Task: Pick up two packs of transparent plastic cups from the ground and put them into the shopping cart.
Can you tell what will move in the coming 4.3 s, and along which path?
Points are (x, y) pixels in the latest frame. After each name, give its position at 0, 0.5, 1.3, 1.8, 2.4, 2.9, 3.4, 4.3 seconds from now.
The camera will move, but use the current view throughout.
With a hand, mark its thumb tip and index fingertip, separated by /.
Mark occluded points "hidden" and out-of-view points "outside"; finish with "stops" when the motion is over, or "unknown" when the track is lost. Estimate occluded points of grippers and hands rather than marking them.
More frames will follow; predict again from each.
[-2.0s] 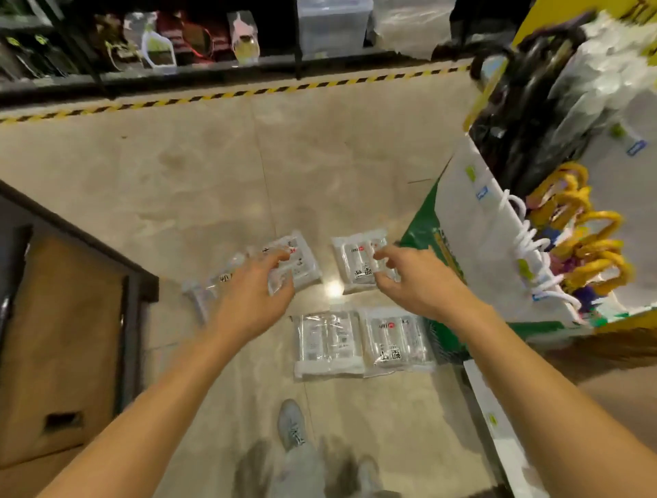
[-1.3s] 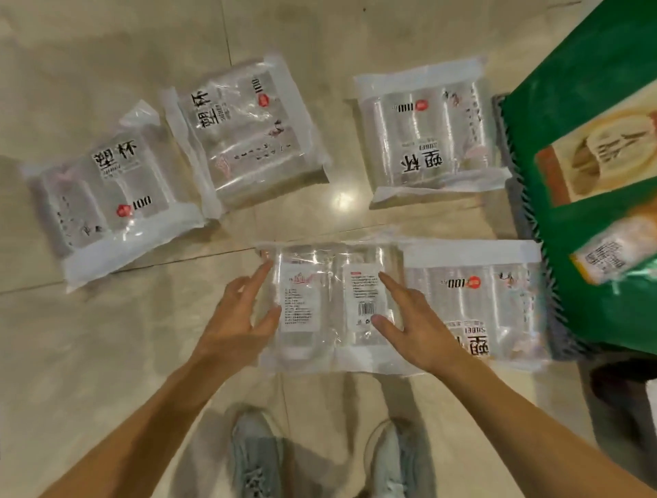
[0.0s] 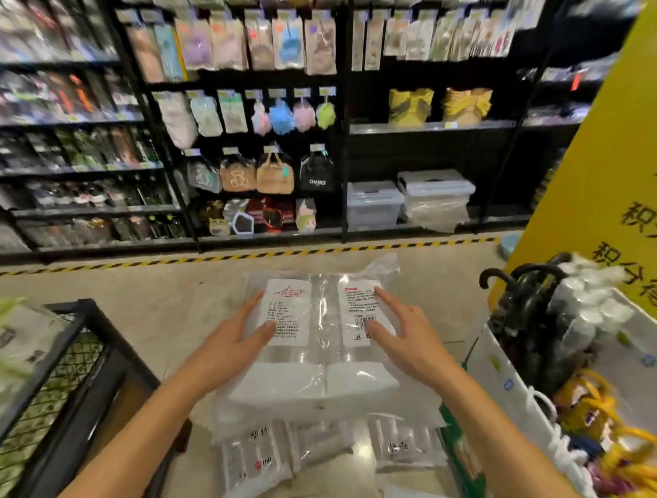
pack of transparent plastic cups: (324, 344) (270, 306) outside hidden hidden hidden hidden hidden
left hand: (277, 317)/(264, 282) (192, 271)/(173, 232) unknown
right hand: (366, 318)/(375, 281) (315, 265)/(328, 223) outside unknown

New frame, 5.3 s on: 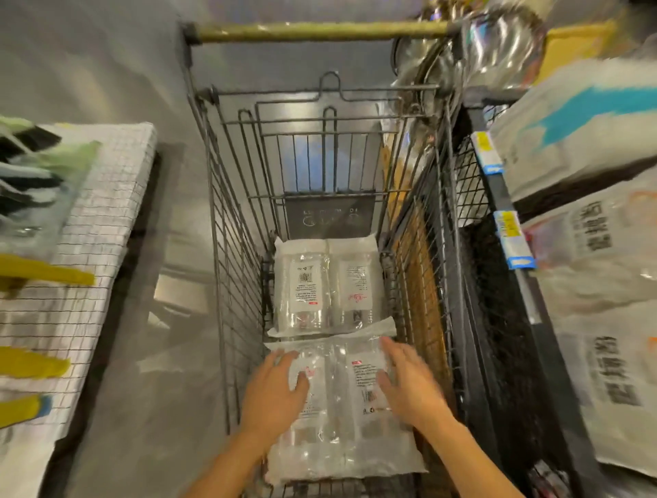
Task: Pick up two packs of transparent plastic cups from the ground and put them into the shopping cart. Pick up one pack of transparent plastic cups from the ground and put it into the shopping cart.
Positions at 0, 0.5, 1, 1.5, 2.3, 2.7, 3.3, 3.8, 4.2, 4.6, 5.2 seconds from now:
pack of transparent plastic cups: (341, 406) (353, 338) stops
left hand: (305, 377)/(297, 355) (349, 171)/(334, 143) unknown
right hand: (378, 374)/(381, 339) (495, 161)/(488, 151) unknown

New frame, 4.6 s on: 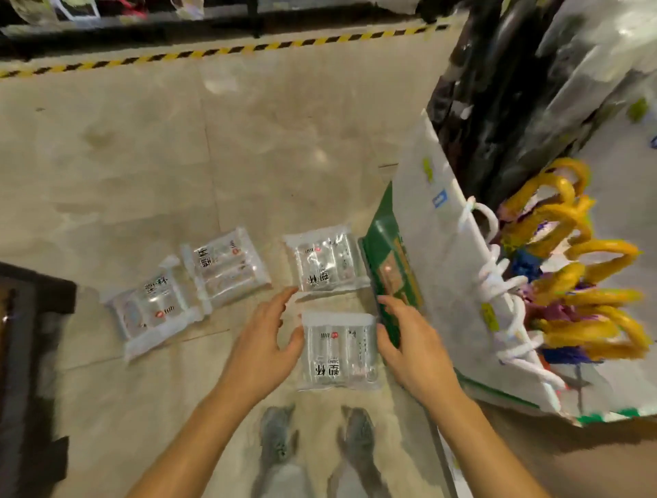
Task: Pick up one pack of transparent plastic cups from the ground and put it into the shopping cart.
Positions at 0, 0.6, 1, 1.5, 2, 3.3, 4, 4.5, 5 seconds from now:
pack of transparent plastic cups: (339, 350) (338, 347) (330, 340) (196, 241) hidden hidden hidden hidden hidden
left hand: (301, 328)/(298, 286) (321, 352)/(311, 331) (309, 342)/(300, 321) (121, 243)/(82, 192) unknown
right hand: (378, 326)/(378, 296) (357, 352)/(363, 332) (351, 343)/(356, 321) (245, 219)/(242, 163) unknown

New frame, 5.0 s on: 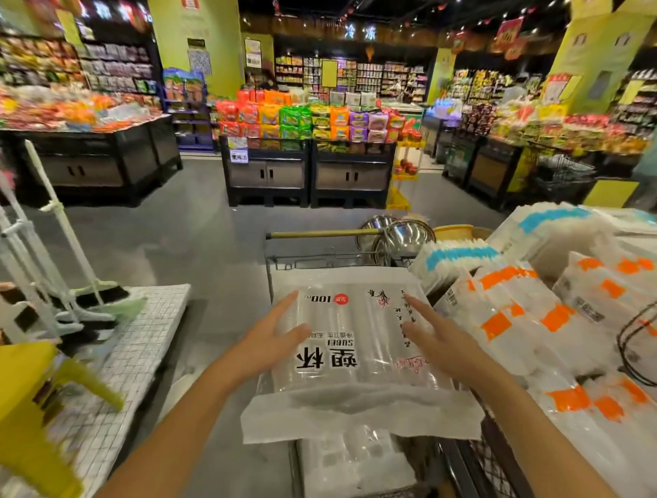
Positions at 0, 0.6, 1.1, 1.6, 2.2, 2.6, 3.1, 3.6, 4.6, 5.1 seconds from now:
pack of transparent plastic cups: (354, 351) (345, 299) (332, 344) (330, 344) (339, 308) (339, 308) hidden hidden hidden hidden
left hand: (312, 321)/(302, 286) (320, 298)/(311, 277) (314, 345)/(305, 324) (315, 345)/(304, 326) (336, 284)/(330, 270) (367, 245)/(368, 237) (469, 323)/(486, 312) unknown
right hand: (403, 322)/(401, 293) (369, 293)/(369, 276) (353, 341)/(353, 326) (350, 338)/(352, 329) (370, 279)/(369, 267) (405, 244)/(408, 236) (536, 363)/(551, 354) unknown

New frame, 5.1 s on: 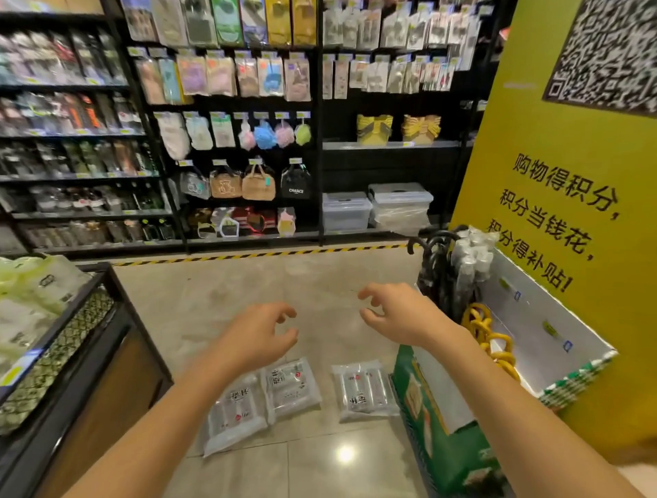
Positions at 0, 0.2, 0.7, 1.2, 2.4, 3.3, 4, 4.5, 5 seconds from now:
pack of transparent plastic cups: (364, 389) (364, 389) (364, 389) (364, 389) (339, 317) (280, 159) (189, 190) outside hidden
left hand: (300, 325)/(300, 307) (321, 294)/(320, 281) (340, 258)/(340, 252) (344, 320)/(342, 313) (323, 319)/(316, 308) (253, 149)/(233, 141) (142, 183)/(85, 183) outside unknown
right hand: (360, 306)/(358, 292) (370, 281)/(369, 272) (377, 259)/(377, 255) (379, 321)/(380, 317) (353, 310)/(356, 301) (293, 142)/(291, 136) (179, 160)/(160, 152) outside unknown

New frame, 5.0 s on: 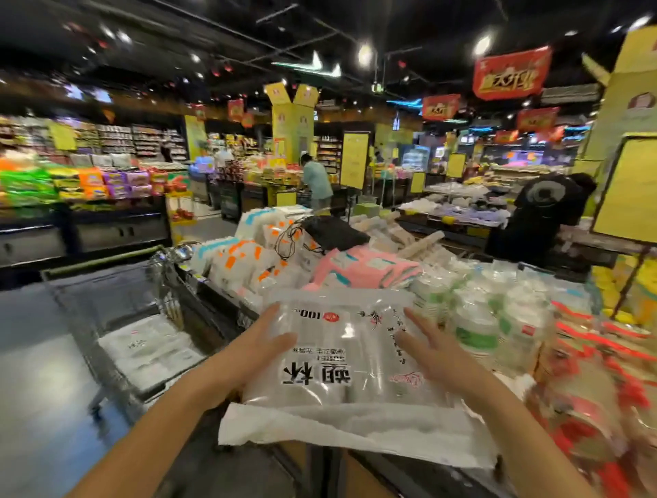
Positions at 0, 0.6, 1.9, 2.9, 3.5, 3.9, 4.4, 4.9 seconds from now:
pack of transparent plastic cups: (349, 370) (226, 307) (143, 237) (157, 326) (160, 290) (160, 290) (160, 290) hidden
left hand: (305, 331)/(280, 298) (181, 295)/(160, 278) (112, 244)/(95, 236) (149, 367)/(133, 357) (139, 323)/(136, 321) (134, 254)/(133, 254) (147, 226)/(151, 225) (201, 231)/(208, 229)
right hand: (390, 327)/(397, 302) (257, 280)/(261, 266) (163, 231)/(165, 224) (180, 337)/(181, 328) (177, 306)/(176, 306) (164, 249)/(167, 252) (174, 229)/(178, 229) (220, 238)/(230, 238)

